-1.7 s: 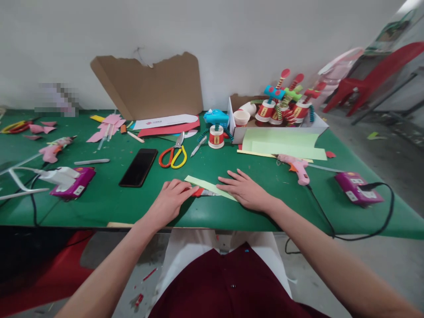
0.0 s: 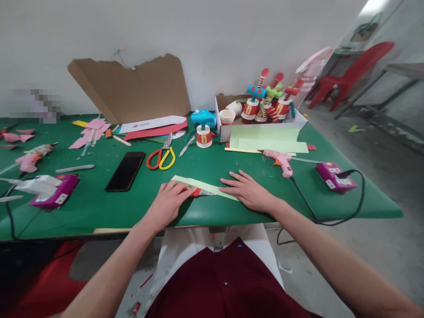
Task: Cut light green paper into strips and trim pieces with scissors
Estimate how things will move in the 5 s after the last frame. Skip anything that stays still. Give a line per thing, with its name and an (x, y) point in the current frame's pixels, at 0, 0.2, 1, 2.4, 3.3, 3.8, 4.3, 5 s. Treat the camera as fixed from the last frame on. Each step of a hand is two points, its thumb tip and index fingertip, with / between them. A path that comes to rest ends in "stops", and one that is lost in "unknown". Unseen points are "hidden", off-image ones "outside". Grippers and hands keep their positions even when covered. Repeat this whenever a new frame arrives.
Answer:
light green paper strip: (212, 189) (211, 189) (215, 190) (208, 185) (206, 188) (204, 189) stops
left hand: (179, 195)/(196, 189) (180, 196)/(198, 189) (185, 196)/(201, 190) (180, 195)/(198, 187) (180, 195)/(199, 190) (180, 198)/(197, 191) (176, 200)/(195, 193) (185, 200)/(202, 194)
right hand: (235, 193)/(219, 190) (235, 193)/(219, 190) (243, 191)/(228, 186) (234, 195)/(221, 190) (232, 198)/(220, 191) (229, 197)/(216, 194) stops

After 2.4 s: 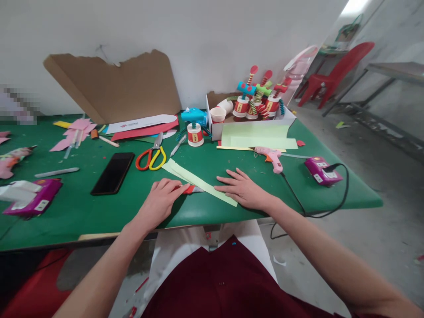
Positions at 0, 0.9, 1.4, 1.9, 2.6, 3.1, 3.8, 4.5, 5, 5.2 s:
red utility knife: (192, 189) (192, 192) (190, 195) (188, 196) (195, 197) (197, 199) (203, 200) (208, 204) (210, 206) (208, 209)
light green paper strip: (200, 184) (198, 187) (196, 188) stops
left hand: (171, 195)/(190, 186) (172, 195)/(191, 189) (172, 198)/(189, 190) (167, 200)/(187, 192) (176, 200)/(194, 193) (178, 203)/(196, 194) (181, 205)/(201, 197) (187, 210)/(207, 199) (189, 213)/(210, 203) (184, 214)/(206, 205)

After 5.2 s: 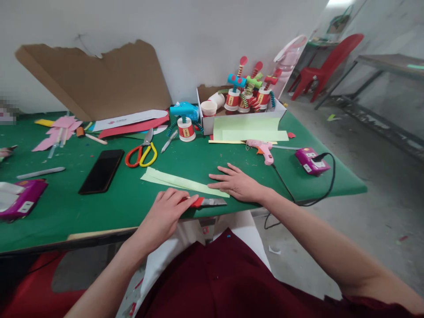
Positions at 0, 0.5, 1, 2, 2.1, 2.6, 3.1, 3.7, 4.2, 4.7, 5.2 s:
red utility knife: (201, 202) (197, 200) (197, 200) (203, 198) (206, 198) (162, 157) (192, 145) (179, 146) stops
light green paper strip: (184, 184) hidden hidden (184, 182) (184, 183) (191, 183) (191, 183) (200, 185) (160, 144) (181, 144) (168, 121)
left hand: (176, 208)/(198, 198) (172, 208)/(193, 196) (172, 207)/(193, 196) (183, 206)/(201, 194) (185, 207)/(204, 195) (149, 163)/(159, 152) (182, 148)/(191, 141) (180, 181)/(184, 177) (179, 136)/(174, 142) (185, 148)/(180, 150) (170, 134)/(166, 137)

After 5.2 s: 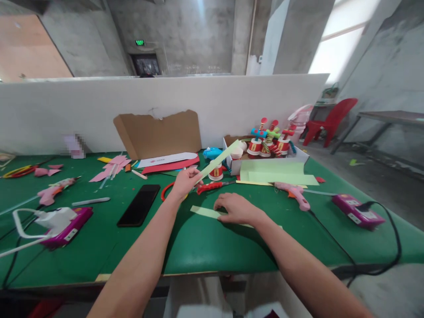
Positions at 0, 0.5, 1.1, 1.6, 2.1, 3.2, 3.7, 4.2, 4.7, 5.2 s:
light green paper strip: (212, 165) (210, 167) (221, 177) (216, 172) (218, 171) (222, 186) (236, 177) (239, 175) (229, 181) (226, 182)
light green paper strip: (229, 218) (239, 203) (253, 183) (238, 185) (244, 177) (257, 184) hidden hidden hidden hidden
left hand: (207, 175)/(201, 177) (207, 174)/(201, 177) (217, 181)/(211, 183) (212, 178)/(207, 179) (213, 178)/(207, 179) (221, 191)/(215, 192) (217, 192)/(212, 188) (216, 186)/(210, 188) (219, 188)/(212, 189) (219, 188)/(212, 191)
right hand: (219, 219)/(216, 212) (235, 207)/(223, 205) (221, 189)/(215, 179) (250, 185)/(247, 176) (253, 175)/(250, 175) (223, 178)/(220, 176) (240, 172)/(240, 175) (246, 169)/(244, 173) (227, 178)/(227, 180) (230, 175)/(228, 178)

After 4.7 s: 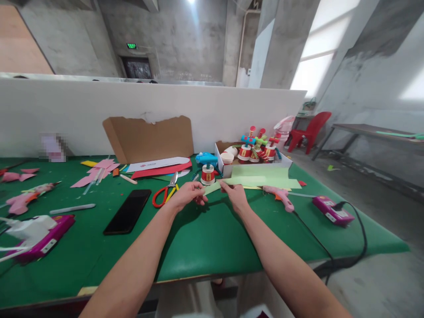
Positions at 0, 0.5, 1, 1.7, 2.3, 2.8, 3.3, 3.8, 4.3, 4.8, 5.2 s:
red and yellow scissors: (166, 193) (166, 193) (166, 193) (166, 193) (166, 193) (166, 193) (166, 193) (166, 193) (166, 193) (172, 192) (160, 201)
light green paper strip: (221, 184) (218, 185) (218, 182) (216, 185) (213, 178) (215, 181) (222, 183) (213, 181) (217, 205) (227, 223) (230, 224)
left hand: (211, 191)/(204, 193) (211, 191)/(204, 194) (210, 190)/(205, 193) (206, 185)/(210, 179) (208, 184)/(205, 184) (212, 187)/(207, 189) (210, 185)/(211, 179) (206, 183)/(207, 181) (214, 183)/(217, 181) (173, 196)/(167, 191) (159, 210)/(157, 198)
right hand: (219, 181)/(219, 184) (221, 178)/(220, 182) (218, 182)/(219, 186) (213, 189)/(212, 185) (223, 179)/(221, 192) (223, 183)/(217, 172) (228, 173)/(222, 177) (225, 184)/(222, 173) (215, 211)/(215, 220) (219, 239)/(223, 241) (221, 244)/(224, 246)

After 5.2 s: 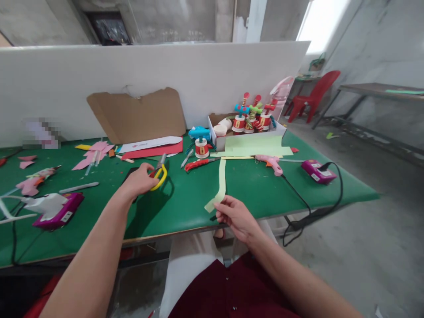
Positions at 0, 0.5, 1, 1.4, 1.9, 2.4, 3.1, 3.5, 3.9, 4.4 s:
red and yellow scissors: (158, 174) (161, 198) (155, 192) (173, 179) (188, 213) (193, 210) (190, 182) (200, 153) (204, 154) (204, 155)
light green paper strip: (221, 187) (207, 185) (201, 193) (201, 187) (215, 182) (217, 187) (216, 171) (220, 152) (223, 154) (223, 155)
left hand: (158, 182)/(155, 172) (186, 204)/(177, 200) (181, 191)/(170, 190) (190, 186)/(178, 183) (185, 224)/(187, 221) (188, 220)/(191, 216) (189, 194)/(188, 192) (196, 167)/(197, 164) (199, 168)/(200, 165) (198, 170)/(201, 165)
right hand: (213, 203)/(217, 205) (197, 192)/(203, 197) (198, 200)/(202, 210) (192, 187)/(197, 190) (210, 174)/(209, 176) (209, 176)/(208, 180) (201, 152)/(202, 159) (211, 129)/(210, 138) (216, 133)/(214, 140) (215, 135)/(213, 141)

